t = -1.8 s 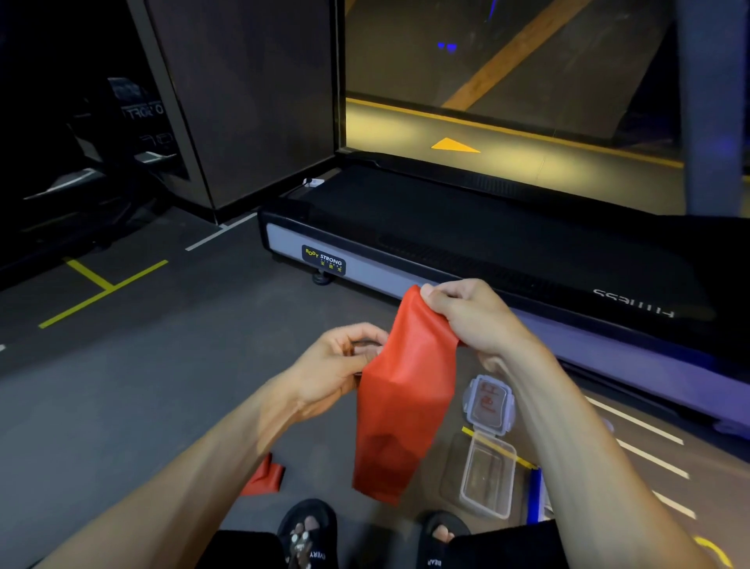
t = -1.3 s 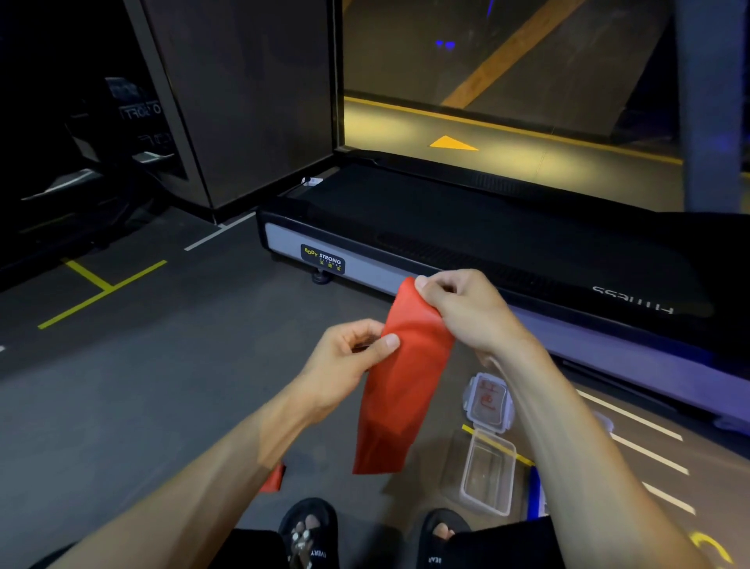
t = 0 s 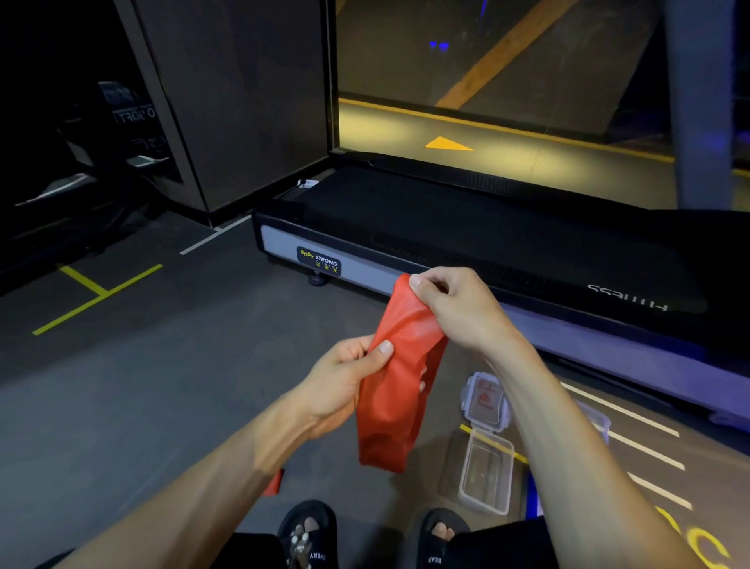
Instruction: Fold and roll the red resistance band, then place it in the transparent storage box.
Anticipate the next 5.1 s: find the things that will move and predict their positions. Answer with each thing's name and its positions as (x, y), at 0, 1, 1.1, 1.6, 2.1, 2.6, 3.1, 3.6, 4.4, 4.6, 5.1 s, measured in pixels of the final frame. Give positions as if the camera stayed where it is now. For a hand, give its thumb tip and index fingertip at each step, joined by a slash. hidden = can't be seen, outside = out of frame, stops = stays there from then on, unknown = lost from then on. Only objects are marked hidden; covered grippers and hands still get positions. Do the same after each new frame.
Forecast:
red resistance band: (398, 373) (393, 383) (393, 384) (400, 363) (383, 394) (389, 383) (379, 397) (385, 386) (381, 386) (375, 389) (381, 386)
left hand: (393, 346)/(412, 363) (396, 357)/(407, 371) (394, 355)/(405, 370) (395, 352)/(391, 371) (388, 356)/(399, 368) (388, 356)/(391, 368) (385, 355)/(396, 364) (394, 348)/(378, 361) (392, 340)/(395, 331) (387, 340)/(386, 339) (390, 338)/(395, 321)
right hand: (411, 272)/(404, 288) (406, 279)/(398, 297) (411, 283)/(403, 302) (417, 289)/(402, 313) (414, 302)/(397, 325) (414, 312)/(396, 329) (395, 319)/(390, 336) (405, 309)/(386, 344) (405, 313)/(397, 328) (383, 342)/(388, 332) (404, 321)/(401, 325)

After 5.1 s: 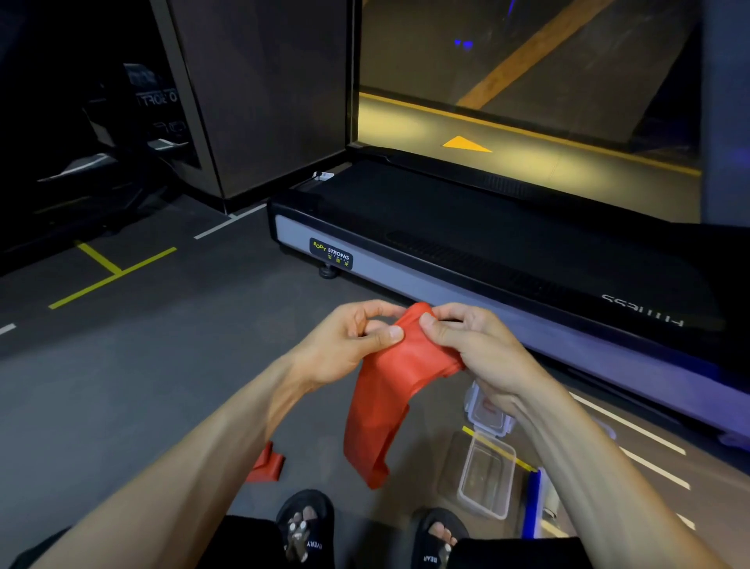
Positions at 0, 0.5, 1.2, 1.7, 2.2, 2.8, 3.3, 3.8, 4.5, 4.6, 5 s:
red resistance band: (391, 381) (394, 376) (402, 365) (404, 379) (401, 377) (398, 378) (396, 346) (399, 332) (408, 350) (409, 348) (404, 355)
left hand: (403, 333)/(409, 317) (405, 324)/(411, 317) (399, 332)/(399, 345) (411, 347)/(402, 352) (403, 346)/(391, 353) (407, 335)/(390, 345) (340, 405)/(343, 375) (371, 399)/(367, 395) (338, 372)/(344, 373) (342, 370)/(346, 376) (337, 385)/(324, 396)
right hand: (419, 317)/(415, 322) (413, 311)/(399, 330) (434, 304)/(432, 312) (431, 305)/(420, 321) (429, 309)/(416, 334) (403, 321)/(404, 317) (406, 288)/(397, 291) (406, 267)/(398, 286) (482, 275)/(465, 306) (482, 277)/(466, 306) (477, 277)/(488, 305)

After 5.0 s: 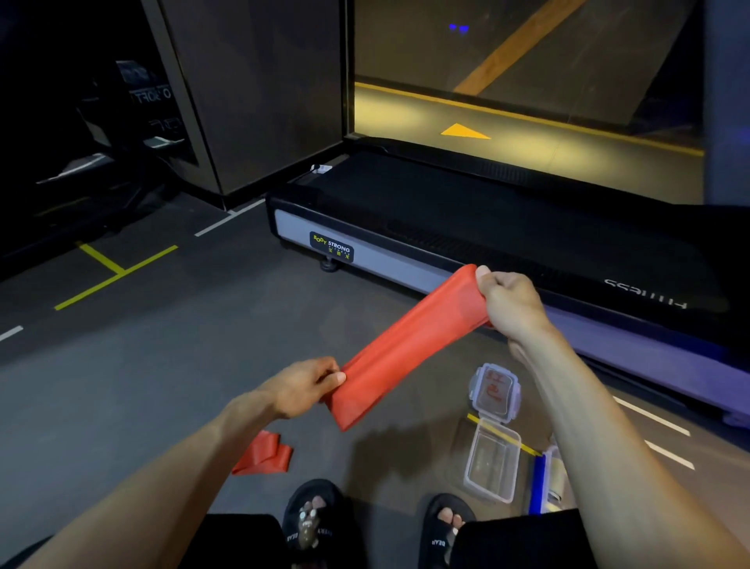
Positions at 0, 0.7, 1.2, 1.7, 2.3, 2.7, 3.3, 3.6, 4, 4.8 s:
red resistance band: (408, 345) (417, 345) (413, 347) (415, 349) (411, 355) (410, 358) (405, 363) (405, 362) (404, 367) (418, 353)
left hand: (342, 376)/(329, 387) (340, 362)/(336, 376) (335, 356)/(327, 368) (344, 360)/(332, 369) (345, 360)/(330, 370) (349, 358)/(338, 370) (349, 357)/(340, 371) (352, 356)/(343, 369) (357, 357)/(346, 370) (363, 360)/(364, 353)
right hand: (478, 265)/(490, 292) (493, 280)/(488, 304) (467, 284)/(451, 307) (472, 288)/(447, 304) (457, 302)/(435, 315) (459, 299)/(436, 318) (436, 319)/(429, 324) (446, 312)/(431, 325) (422, 334)/(425, 328) (454, 306)/(437, 323)

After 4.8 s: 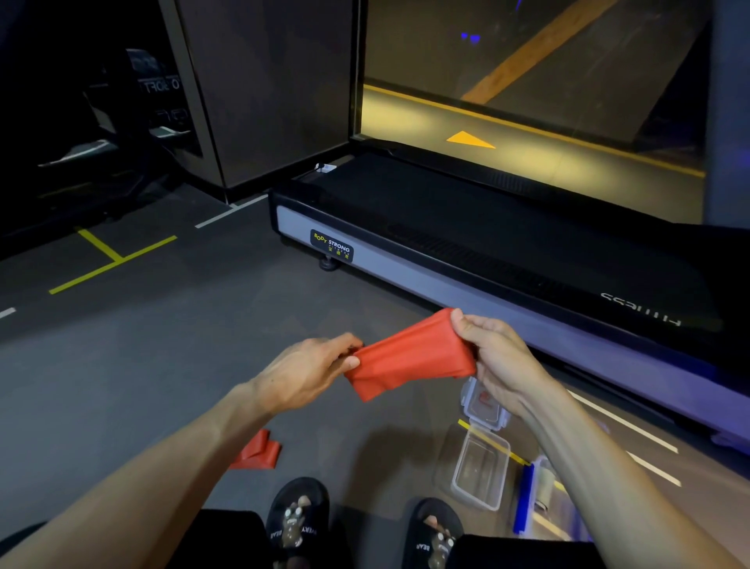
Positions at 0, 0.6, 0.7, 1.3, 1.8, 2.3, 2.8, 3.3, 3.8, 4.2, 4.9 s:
red resistance band: (412, 354) (404, 362) (404, 362) (407, 362) (395, 372) (395, 375) (392, 375) (398, 371) (396, 370) (398, 370) (400, 359)
left hand: (357, 358)/(358, 352) (357, 361)/(353, 362) (357, 360)/(352, 363) (362, 357)/(357, 359) (359, 357)/(353, 359) (364, 360)/(357, 359) (365, 356)/(361, 354) (375, 352)/(370, 350) (377, 348)/(370, 345) (383, 348)/(377, 344) (385, 342)/(381, 341)
right hand: (451, 310)/(433, 326) (424, 332)/(426, 324) (428, 331)/(422, 325) (429, 314)/(416, 332) (404, 336)/(400, 342) (408, 334)/(398, 347) (388, 347)/(394, 347) (397, 327)/(392, 340) (393, 342)/(394, 338) (380, 343)/(390, 337) (377, 351)/(391, 327)

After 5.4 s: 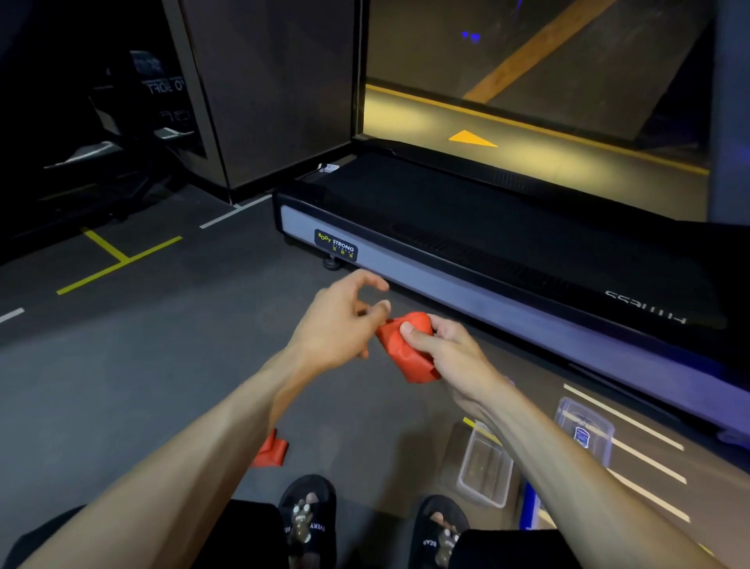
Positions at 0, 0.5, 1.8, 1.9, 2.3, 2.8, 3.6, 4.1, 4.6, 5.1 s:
red resistance band: (410, 347) (406, 344) (408, 323) (405, 325) (407, 322) (420, 315) (434, 285) (437, 351) (449, 418) (481, 448)
left hand: (388, 299)/(387, 288) (393, 301)/(384, 259) (387, 293)/(397, 315) (381, 293)/(390, 313) (388, 288)/(393, 304) (402, 279)/(400, 283) (432, 288)/(437, 281) (436, 350)/(438, 348) (442, 421)/(440, 420) (462, 439)/(473, 426)
right hand: (401, 327)/(394, 327) (392, 322)/(394, 313) (401, 300)/(410, 294) (398, 303)/(407, 294) (395, 299)/(408, 291) (421, 287)/(406, 289) (442, 273)/(426, 281) (445, 339)/(436, 346) (451, 406)/(453, 411) (485, 436)/(495, 444)

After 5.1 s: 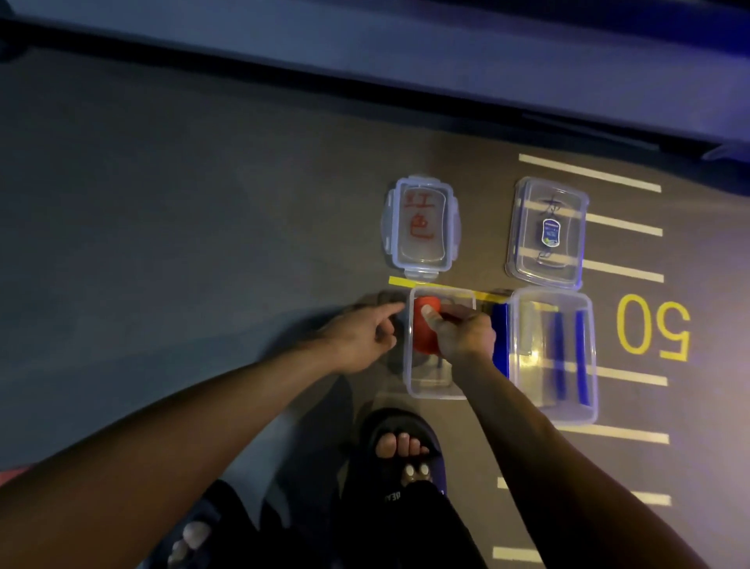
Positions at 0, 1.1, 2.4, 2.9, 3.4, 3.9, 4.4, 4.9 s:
red resistance band: (12, 476) (12, 476) (12, 476) (19, 504) outside hidden hidden hidden
left hand: (396, 336)/(406, 300) (361, 345)/(373, 322) (112, 547)/(98, 503) (99, 515)/(92, 483) outside unknown
right hand: (428, 307)/(443, 306) (432, 311)/(435, 308) (203, 475)/(207, 455) (224, 486)/(226, 470) outside unknown

